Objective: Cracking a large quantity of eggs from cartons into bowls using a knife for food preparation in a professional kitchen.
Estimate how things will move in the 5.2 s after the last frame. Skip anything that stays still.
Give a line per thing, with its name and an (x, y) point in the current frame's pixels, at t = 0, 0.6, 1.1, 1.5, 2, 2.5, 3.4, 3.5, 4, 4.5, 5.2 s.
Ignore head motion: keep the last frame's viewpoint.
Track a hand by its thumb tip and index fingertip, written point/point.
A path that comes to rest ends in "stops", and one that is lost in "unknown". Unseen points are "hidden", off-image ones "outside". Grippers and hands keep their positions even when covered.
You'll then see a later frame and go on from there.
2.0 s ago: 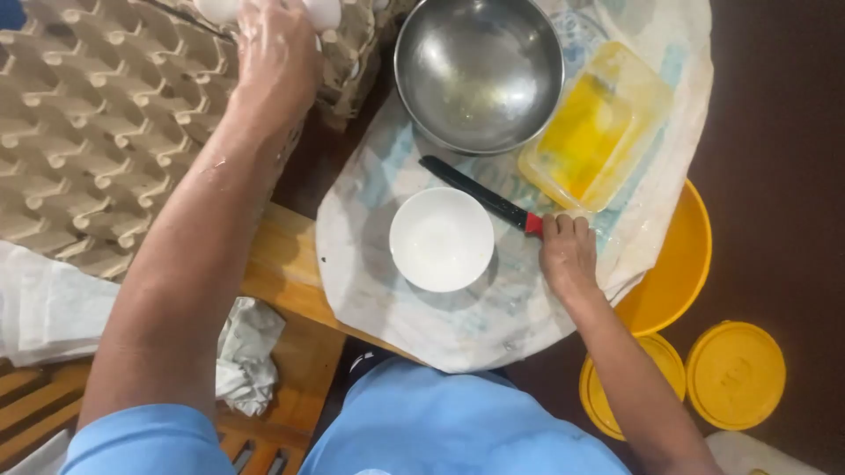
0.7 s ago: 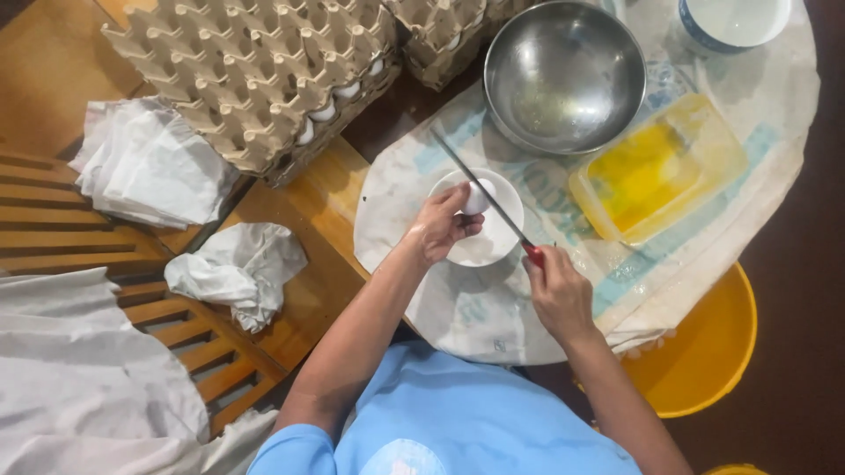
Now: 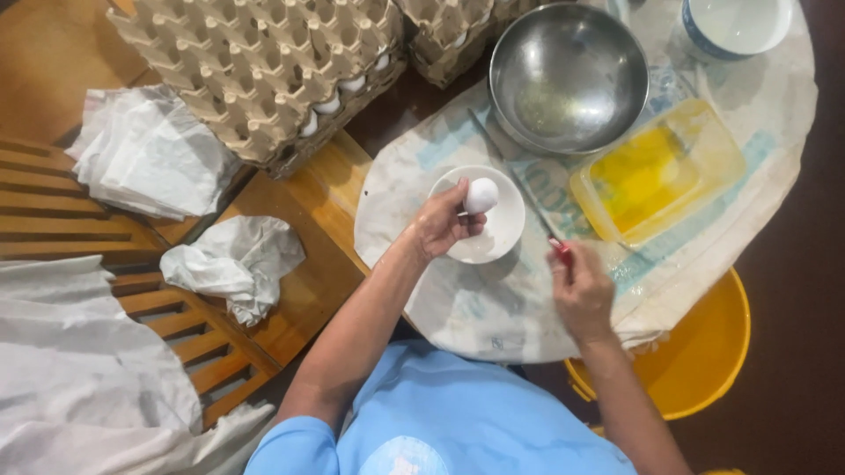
red-handled black knife: (535, 208) (547, 228) stops
white egg: (482, 194) (490, 203) (480, 198) (479, 198) (481, 207) (480, 206) (482, 203) (481, 201) (481, 198) (459, 201) (466, 197)
small white eggshell piece: hidden hidden hidden hidden hidden hidden (485, 189) (487, 184) (516, 189) (494, 206) outside
round egg yolk: hidden hidden hidden hidden hidden hidden (483, 203) (481, 203) (481, 198) (459, 201) (466, 197)
left hand: (467, 181)/(479, 190) (493, 200)/(488, 193) (485, 190)/(484, 188) (484, 187)/(484, 185) (477, 191)/(485, 191) (480, 188)/(490, 189) (469, 189)/(482, 184) (469, 189)/(482, 184) (467, 189)/(482, 184) (452, 192)/(464, 186) (456, 194)/(474, 185)
right hand: (545, 258)/(555, 248) (497, 210)/(504, 178) (477, 198)/(482, 190) (481, 198)/(485, 186) (473, 200)/(480, 192) (470, 203)/(480, 189) (478, 197)/(483, 186) (483, 194)/(487, 185) (512, 197)/(512, 179) (489, 214)/(491, 196) outside

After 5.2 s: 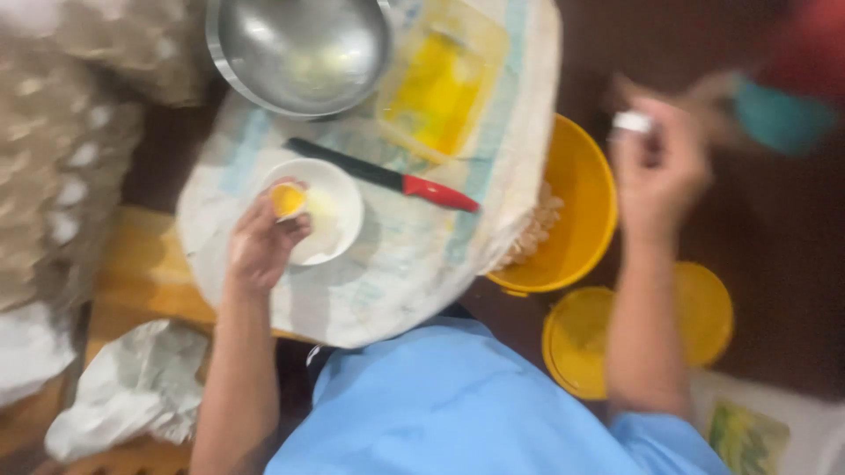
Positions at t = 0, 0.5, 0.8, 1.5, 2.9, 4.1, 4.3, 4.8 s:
white egg: (287, 201) (289, 204) (281, 199) (259, 197) (250, 194) (293, 178) (460, 131) hidden
round egg yolk: (287, 201) (291, 204) (281, 199) (259, 197) (303, 196) (316, 199) (305, 210) (302, 202)
left hand: (270, 205)/(290, 184) (268, 202)/(292, 186) (260, 197)/(285, 181) (229, 190)/(255, 174) (269, 195)/(249, 175) (302, 181)/(284, 159) (465, 155)/(459, 116) (317, 139)/(316, 112)
right hand: (642, 124)/(636, 108) (612, 180)/(606, 177) (472, 130)/(460, 116) (301, 197)/(235, 149) (323, 206)/(282, 187) (322, 207)/(299, 183) (317, 217)/(284, 198) (326, 193)/(306, 177)

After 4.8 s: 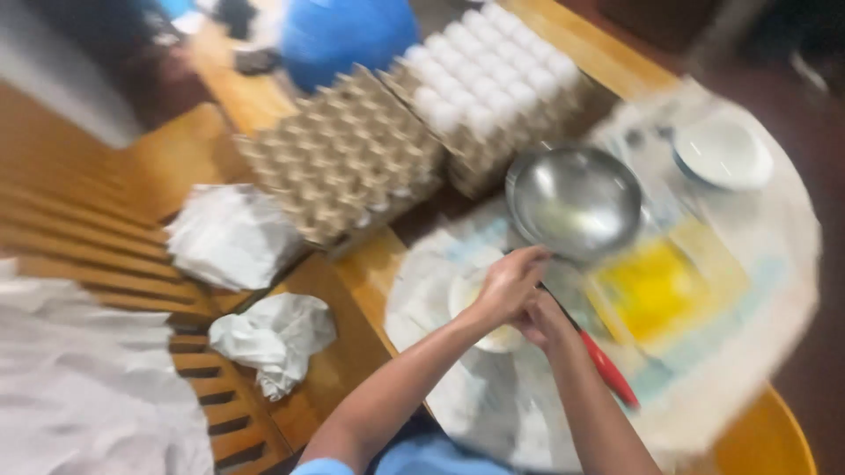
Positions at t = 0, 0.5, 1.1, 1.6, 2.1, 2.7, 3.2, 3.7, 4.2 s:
round egg yolk: (487, 297) (498, 291) (498, 294) (495, 296) (503, 300) (500, 295) (500, 299) (506, 293) (490, 299)
left hand: (540, 268)/(550, 251) (485, 273)/(491, 277) (490, 267)/(508, 282) (508, 281)/(513, 286) (499, 268)/(503, 269) (502, 271)/(515, 283) (511, 279)/(514, 285) (488, 274)/(497, 280) (490, 276)/(504, 286)
right hand: (507, 304)/(501, 284) (506, 303)/(487, 275) (525, 282)/(488, 256) (514, 310)/(501, 281) (511, 313)/(499, 287) (525, 289)/(496, 264) (514, 314)/(501, 281) (514, 306)/(494, 277) (532, 287)/(508, 264)

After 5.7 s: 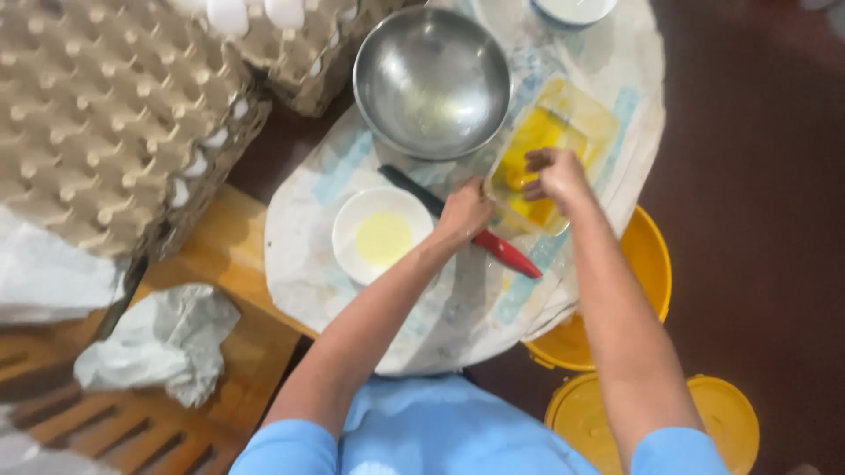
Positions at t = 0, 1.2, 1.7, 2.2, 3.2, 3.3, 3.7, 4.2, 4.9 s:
red-handled black knife: (462, 224) (458, 224) (476, 231) (433, 228) (462, 238) (471, 245) stops
white egg: hidden hidden hidden (404, 221) (402, 231) (405, 235) (397, 238) (392, 238) (386, 240)
round egg yolk: (520, 177) (548, 188) stops
right hand: (540, 184)/(527, 157) (465, 242)/(455, 219) (494, 251)/(495, 240) (463, 267)/(464, 258) (470, 257)/(483, 240) (436, 251)/(448, 226) (389, 251)/(385, 232) (384, 250)/(376, 234) (374, 250)/(371, 232)

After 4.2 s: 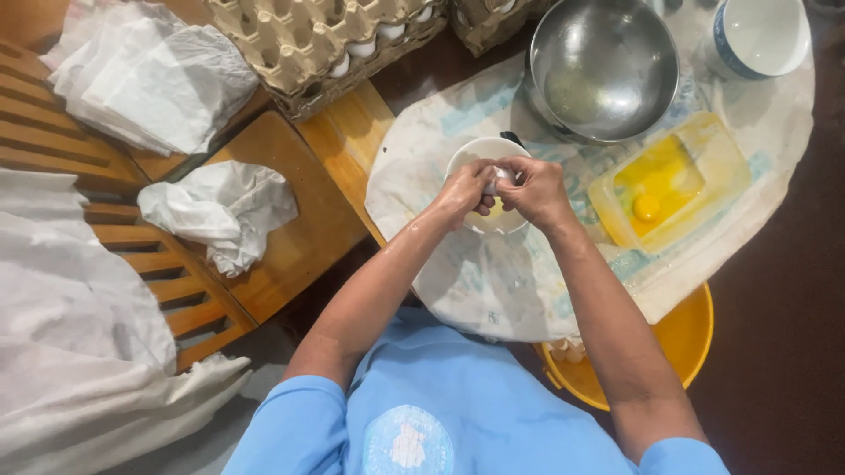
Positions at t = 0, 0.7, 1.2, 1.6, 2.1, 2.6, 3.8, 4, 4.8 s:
white egg: (499, 179) (496, 178) (497, 177) (499, 170) (489, 167) (498, 170) (502, 163) (503, 159) (512, 154)
small white eggshell piece: hidden hidden (517, 160) (536, 145) (546, 187) (695, 332) hidden hidden hidden
left hand: (491, 168)/(497, 166) (498, 166)/(502, 164) (486, 168)/(499, 163) (489, 158)/(505, 152) (481, 165)/(497, 156) (488, 159)/(509, 162) (506, 161)/(509, 151) (508, 153)/(510, 143) (467, 188)/(481, 167)
right hand: (496, 183)/(494, 166) (493, 176)/(495, 160) (510, 167)/(511, 154) (532, 145)/(532, 130) (531, 183)/(537, 157) (710, 311)/(742, 307) (495, 196)/(487, 163) (500, 196)/(491, 158) (515, 194)/(504, 162)

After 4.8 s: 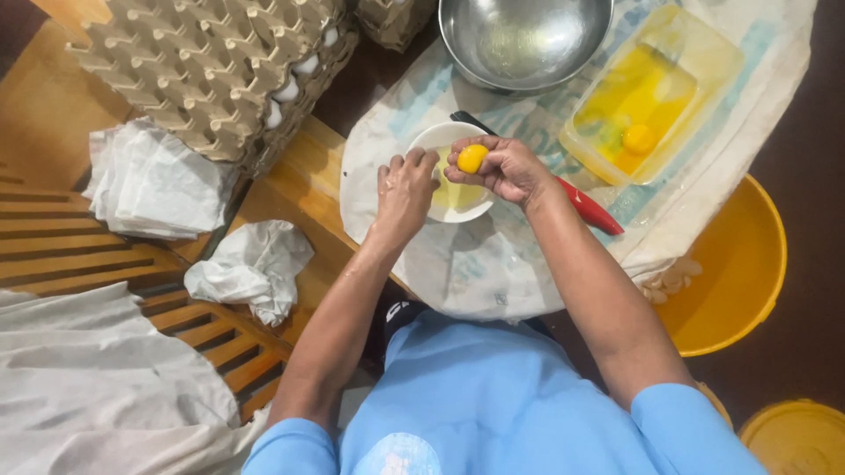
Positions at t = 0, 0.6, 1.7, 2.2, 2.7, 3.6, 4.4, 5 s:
round egg yolk: (471, 158) (451, 167) (465, 161) (456, 167) (457, 161) (462, 152) (458, 162) (456, 162)
left hand: (433, 184)/(436, 159) (459, 148)/(458, 116) (440, 140)/(446, 140) (443, 132)/(459, 143) (445, 134)/(467, 141) (446, 120)/(460, 114) (445, 134)/(468, 138) (456, 135)/(467, 141)
right hand: (480, 174)/(458, 146) (453, 179)/(445, 149) (476, 176)/(453, 149) (481, 160)/(445, 149) (474, 128)/(435, 117) (471, 170)/(448, 144) (472, 139)/(425, 121) (470, 175)/(460, 142)

